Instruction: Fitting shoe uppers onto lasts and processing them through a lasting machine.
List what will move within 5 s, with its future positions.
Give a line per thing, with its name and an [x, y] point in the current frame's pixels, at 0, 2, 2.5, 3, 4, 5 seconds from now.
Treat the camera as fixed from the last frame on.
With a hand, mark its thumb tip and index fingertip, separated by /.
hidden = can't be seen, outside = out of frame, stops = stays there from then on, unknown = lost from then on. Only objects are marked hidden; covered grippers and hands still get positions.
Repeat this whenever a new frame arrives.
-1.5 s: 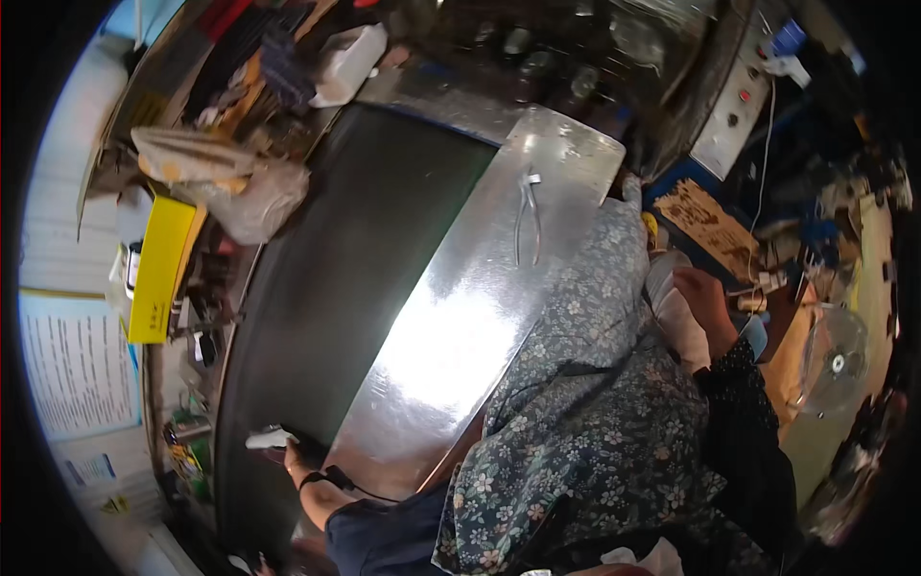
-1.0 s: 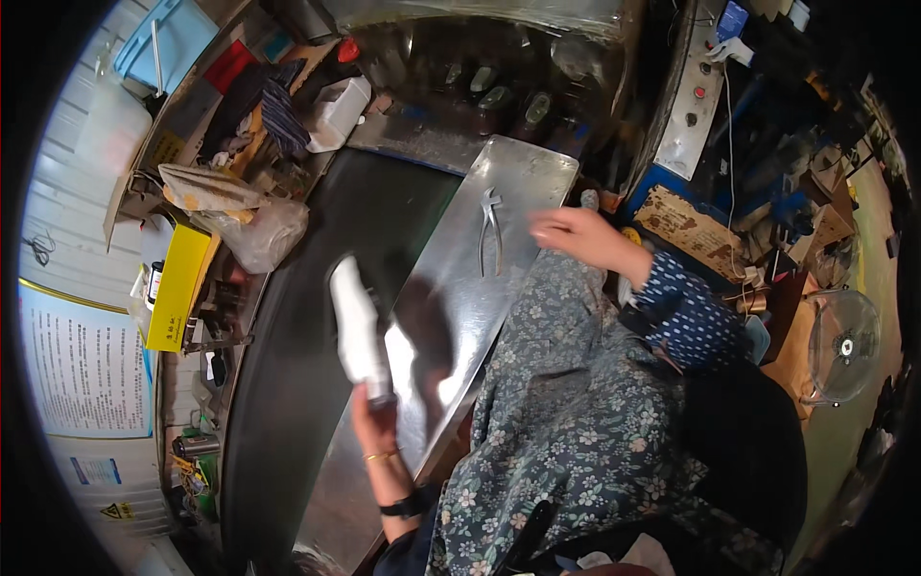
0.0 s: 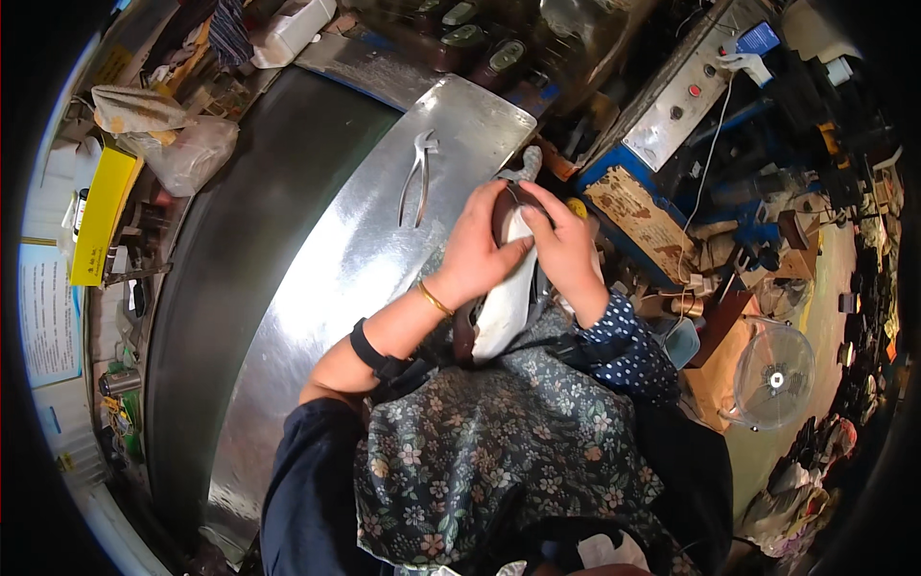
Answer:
brown leather shoe on a last with white insole: [499, 276] [483, 279] [513, 235] [821, 210] [822, 178] [834, 166]
left hand: [526, 242]/[502, 180] [474, 255]/[466, 222] [450, 198]/[484, 195] [491, 319]/[501, 306] [486, 307]/[493, 298] [476, 310]/[492, 296]
right hand: [524, 210]/[524, 184] [500, 275]/[513, 239] [561, 270]/[560, 215] [802, 230]/[829, 215] [792, 192]/[815, 174] [809, 172]/[828, 154]

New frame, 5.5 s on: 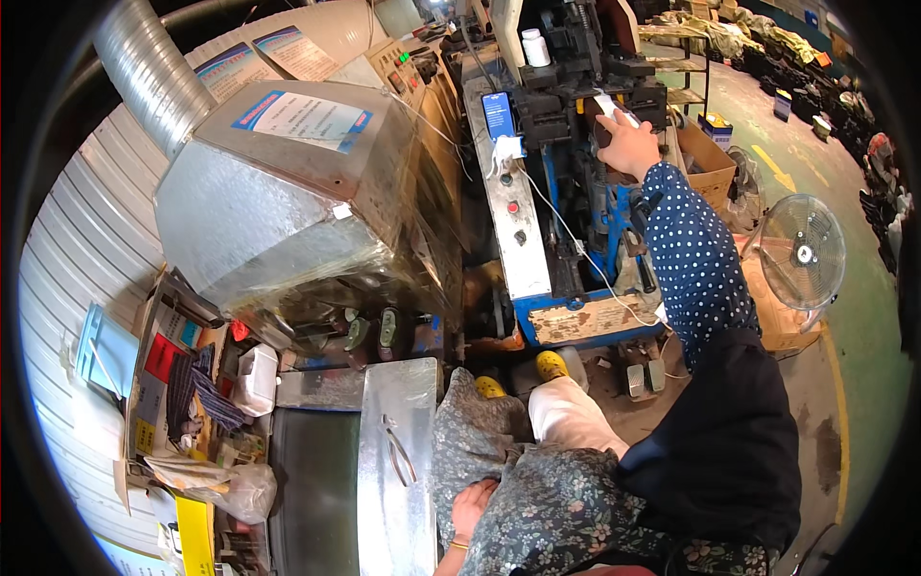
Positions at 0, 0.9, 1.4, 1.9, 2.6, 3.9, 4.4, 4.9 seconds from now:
brown leather shoe on a last with white insole: [613, 120] [607, 114] [612, 123] [632, 146] [382, 468] hidden hidden hidden
left hand: [495, 501]/[498, 486] [496, 500]/[499, 486] [496, 500]/[497, 487] [499, 497]/[500, 484] [342, 506]/[351, 494] [445, 525]/[442, 515] [512, 510]/[512, 492] [443, 548]/[435, 538]
right hand: [606, 153]/[601, 116] [601, 136]/[603, 99] [604, 151]/[622, 119] [637, 193]/[645, 146] [434, 472]/[398, 467] [455, 468]/[446, 467] [471, 483]/[456, 472] [470, 484]/[457, 475]

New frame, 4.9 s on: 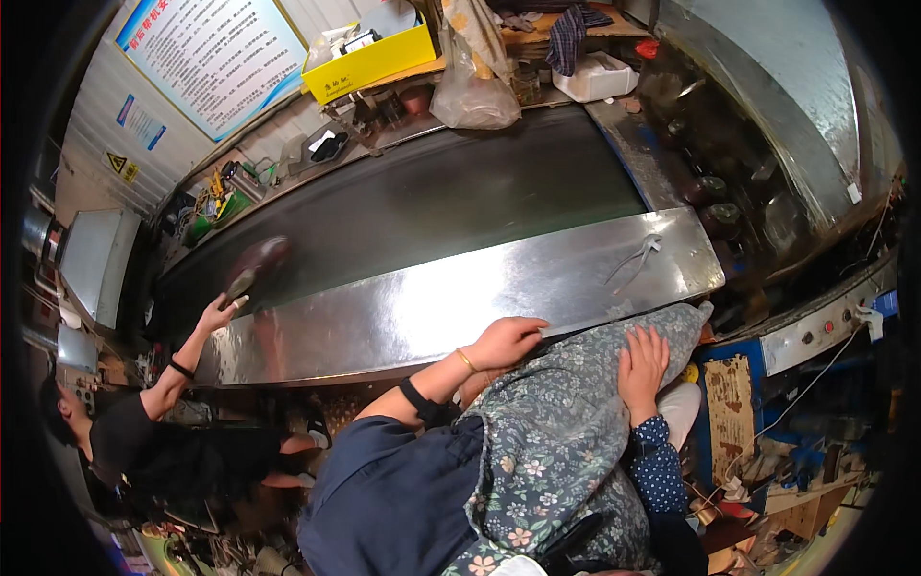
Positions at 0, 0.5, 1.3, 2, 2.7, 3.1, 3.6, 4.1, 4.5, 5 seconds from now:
brown leather shoe on a last with white insole: [256, 268] [321, 232] [695, 279] [736, 381] [685, 385] [704, 380] [701, 391] [697, 375] [701, 368] [728, 353]
left hand: [540, 340]/[547, 327] [343, 247]/[311, 255] [579, 368]/[595, 329] [662, 346]/[673, 311] [665, 347]/[671, 320] [668, 337]/[672, 311] [667, 342]/[675, 315] [654, 306]/[627, 315] [622, 344]/[597, 350] [635, 283]/[651, 301]
right hand: [625, 352]/[630, 335] [631, 350]/[636, 334] [715, 264]/[718, 256] [674, 330]/[681, 317] [667, 377]/[638, 382] [655, 363]/[666, 365] [643, 395]/[655, 387] [629, 357]/[658, 351] [647, 361]/[670, 353] [638, 369]/[674, 337]

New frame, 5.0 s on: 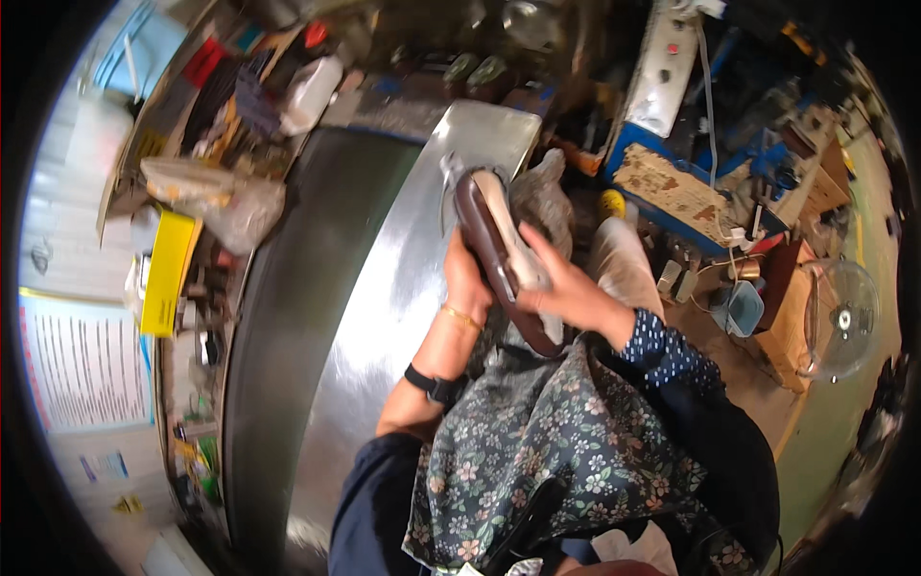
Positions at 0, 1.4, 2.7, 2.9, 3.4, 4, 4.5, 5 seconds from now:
brown leather shoe on a last with white insole: [504, 259] [822, 98] [821, 65] [820, 64] [822, 66] [821, 64] [818, 66] [833, 106]
left hand: [457, 223]/[488, 218] [543, 289]/[545, 270] unknown
right hand: [518, 293]/[527, 230] [792, 123]/[809, 96] [799, 78]/[811, 60] [799, 78]/[812, 61] [806, 71]/[814, 52] [808, 70]/[825, 66] [804, 83]/[824, 75] [808, 144]/[833, 118]

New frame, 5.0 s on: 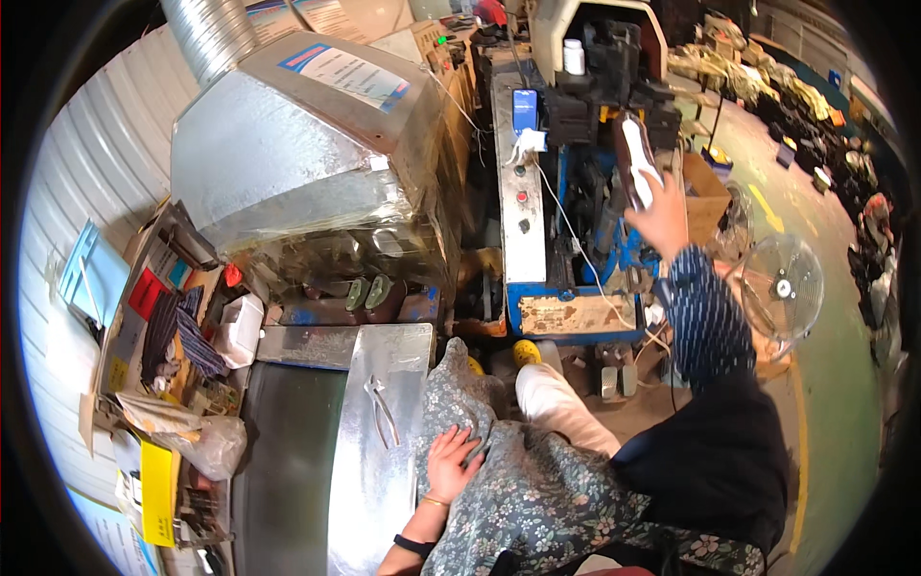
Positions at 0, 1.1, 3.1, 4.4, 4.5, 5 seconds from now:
brown leather shoe on a last with white insole: [636, 163] [341, 356] [330, 298] stops
left hand: [476, 454]/[473, 441] [338, 504]/[336, 498] [504, 458]/[503, 447] [508, 474]/[505, 468] [509, 474]/[507, 469] [508, 457]/[507, 454]
right hand: [635, 210]/[645, 168] [344, 340]/[347, 324] [523, 401]/[520, 384] [620, 295]/[633, 291] stops

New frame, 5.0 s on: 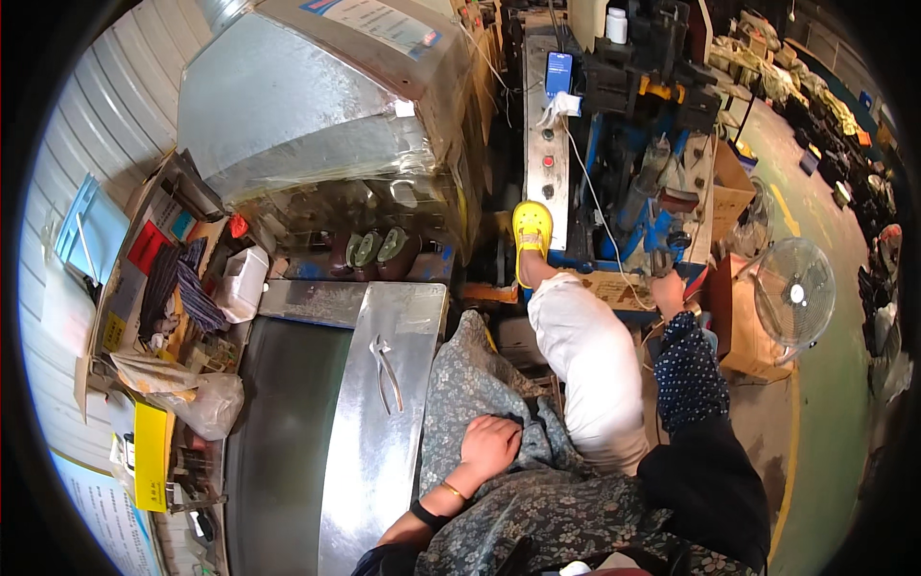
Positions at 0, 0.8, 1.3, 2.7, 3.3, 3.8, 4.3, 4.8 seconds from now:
left hand: [518, 435]/[517, 432] [516, 449]/[515, 444] [519, 450]/[518, 446] [521, 445]/[519, 440] [520, 458]/[518, 453] [513, 460]/[516, 451] outside outside/[299, 575]
right hand: [649, 277]/[659, 274] [650, 278]/[659, 276] [648, 279]/[658, 265] [652, 277]/[663, 273] [652, 277]/[661, 267] [659, 268]/[657, 264] [548, 343]/[563, 334] [663, 278]/[661, 264]

